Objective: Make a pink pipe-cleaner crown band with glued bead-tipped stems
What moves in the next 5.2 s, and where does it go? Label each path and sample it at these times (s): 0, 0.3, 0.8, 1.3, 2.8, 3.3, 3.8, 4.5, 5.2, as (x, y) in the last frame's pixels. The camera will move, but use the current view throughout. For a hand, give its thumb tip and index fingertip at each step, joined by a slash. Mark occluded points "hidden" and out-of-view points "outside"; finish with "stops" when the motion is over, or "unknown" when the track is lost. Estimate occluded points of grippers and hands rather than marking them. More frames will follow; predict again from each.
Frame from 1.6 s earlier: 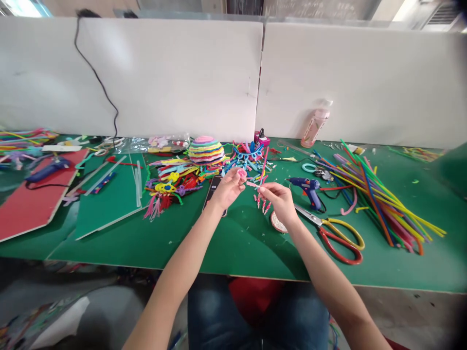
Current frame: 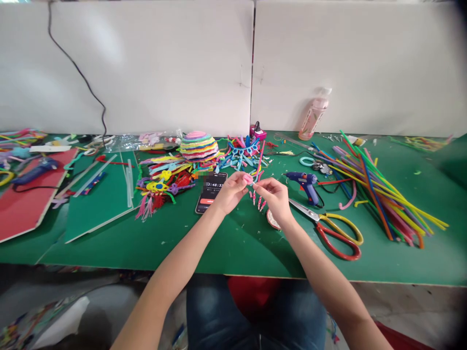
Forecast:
pink pipe-cleaner stem with round tip: (251, 181) (251, 182) (254, 181) (257, 185) (258, 188) (257, 188) (255, 189) (251, 184) (247, 178)
left hand: (248, 181)/(247, 177) (249, 182)/(248, 178) (252, 181)/(252, 176) (250, 183)/(250, 179) (249, 186)/(253, 185) (250, 188)/(253, 186) (251, 189)/(250, 188) (248, 175)/(253, 182) (251, 179)/(245, 173)
right hand: (253, 185)/(256, 187) (254, 187)/(255, 188) (261, 187)/(257, 188) (257, 187)/(256, 186) (256, 188)/(255, 189) (256, 189)/(255, 190) (254, 190)/(253, 191) (253, 188)/(259, 191) (247, 196)/(252, 184)

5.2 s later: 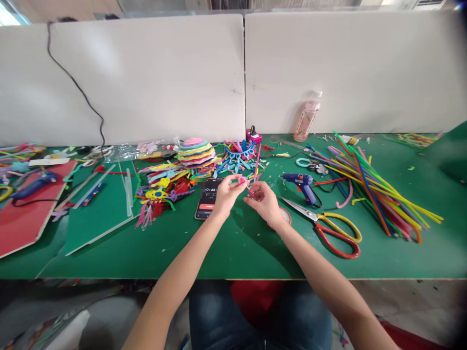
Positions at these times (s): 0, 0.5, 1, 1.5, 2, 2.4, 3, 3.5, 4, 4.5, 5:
pink pipe-cleaner stem with round tip: (244, 182) (246, 178) (252, 182) (255, 186) (256, 187) (256, 186) (253, 180) (247, 183) (254, 184) (250, 177) (250, 177)
pink pipe-cleaner stem with round tip: hidden hidden hidden hidden hidden hidden (257, 199) (261, 187) (258, 181) (255, 176) (255, 175)
left hand: (248, 183)/(242, 177) (224, 168)/(242, 174) (252, 189)/(252, 192) (252, 194)/(251, 195) (249, 192)/(248, 197) (250, 192)/(249, 193) (249, 192)/(248, 194) (247, 190)/(246, 190) (250, 193)/(250, 191) (246, 187)/(247, 185) (248, 188)/(249, 185)
right hand: (245, 199)/(249, 187) (248, 191)/(250, 191) (256, 184)/(257, 184) (254, 185)/(255, 189) (251, 188)/(253, 194) (253, 186)/(254, 191) (260, 183)/(259, 183) (258, 183)/(261, 182) (261, 178)/(263, 174) (262, 201)/(263, 193) (265, 203)/(269, 199)

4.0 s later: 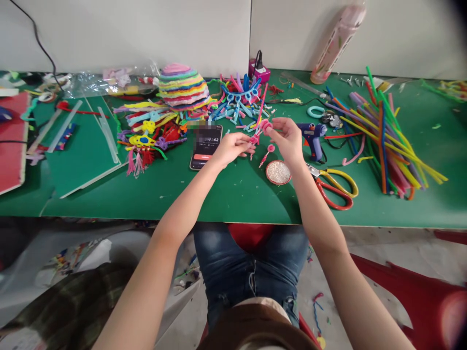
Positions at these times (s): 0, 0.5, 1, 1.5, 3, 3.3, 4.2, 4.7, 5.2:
pink pipe-cleaner stem with round tip: (257, 134) (253, 125) (253, 125) (255, 125) (264, 129) (265, 127) (236, 117) (245, 137) (247, 133)
pink pipe-cleaner stem with round tip: (267, 154) (260, 159) (261, 161) (268, 134) (275, 126) (278, 126) hidden hidden hidden
left hand: (252, 144)/(252, 142) (248, 137)/(250, 135) (250, 138)/(251, 135) (248, 137)/(250, 134) (256, 132)/(252, 131) (259, 137)/(257, 137) (241, 124)/(242, 133) (250, 130)/(247, 140) (253, 134)/(251, 140)
right hand: (267, 124)/(269, 121) (264, 154)/(266, 146) (267, 157)/(272, 153) (274, 128)/(277, 130) (262, 127)/(259, 136) (265, 126)/(264, 138) (256, 144)/(257, 142) (253, 145)/(256, 142) (262, 127)/(266, 123)

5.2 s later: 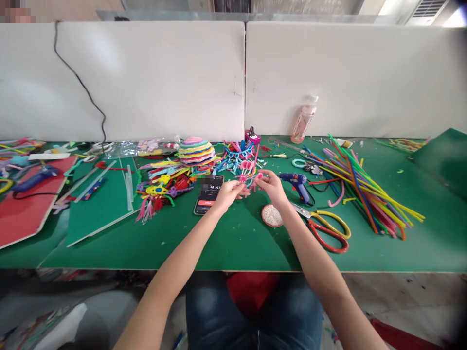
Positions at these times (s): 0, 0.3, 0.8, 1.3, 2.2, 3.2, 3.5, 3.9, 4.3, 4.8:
pink pipe-cleaner stem with round tip: (243, 182) (246, 175) (249, 176) (232, 170) (210, 158) (242, 187) (239, 203) hidden hidden hidden
short pink pipe-cleaner scrap: hidden (246, 195) (246, 194) (246, 194) (262, 163) (269, 169) stops
left hand: (248, 183)/(247, 187) (245, 184)/(245, 186) (248, 186)/(249, 188) (235, 177)/(235, 180) (218, 165)/(222, 170) (250, 191)/(248, 198) (250, 200)/(240, 213) (254, 198)/(255, 189) (257, 209)/(257, 193) (258, 204)/(258, 190)
right hand: (254, 178)/(257, 174) (259, 174)/(262, 173) (255, 176)/(259, 176) (248, 188)/(251, 188) (262, 161)/(264, 166) (243, 169)/(242, 170) (236, 186)/(237, 188) (252, 181)/(249, 179) (273, 200)/(270, 196) (329, 200)/(328, 199)

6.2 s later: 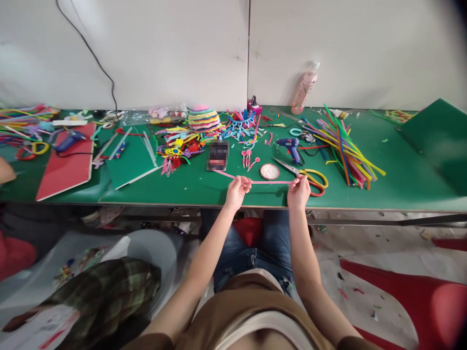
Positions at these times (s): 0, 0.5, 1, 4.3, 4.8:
long pink pipe cleaner: (264, 182) (267, 181) (265, 181) (265, 197) (263, 190)
right hand: (306, 174)/(298, 176) (318, 178)/(310, 178) (282, 181)/(279, 178) unknown

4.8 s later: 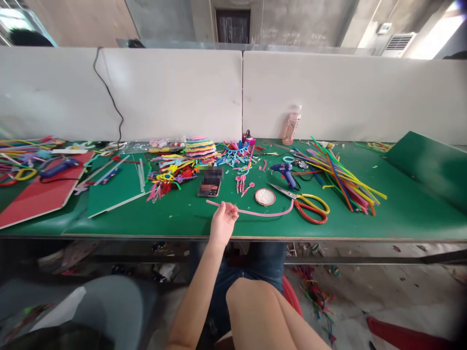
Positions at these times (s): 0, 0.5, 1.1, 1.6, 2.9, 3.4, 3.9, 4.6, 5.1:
long pink pipe cleaner: (257, 214) (248, 217) (242, 221) (218, 216) (231, 211) (234, 206) (233, 191) (243, 187) (244, 194)
round dish of white beads: (265, 197) (265, 197) (265, 197) (261, 197) (317, 188) (318, 193) stops
blue hot glue gun: (285, 171) (285, 171) (285, 171) (285, 171) (285, 171) (282, 170) (294, 167) (283, 193) (265, 212)
left hand: (226, 199)/(231, 209) (227, 199)/(232, 209) (221, 218)/(223, 218) (190, 216)/(190, 214) (204, 216)/(205, 218) (208, 215)/(209, 217) (213, 207)/(214, 211) (228, 209)/(226, 212) (229, 212)/(227, 216)

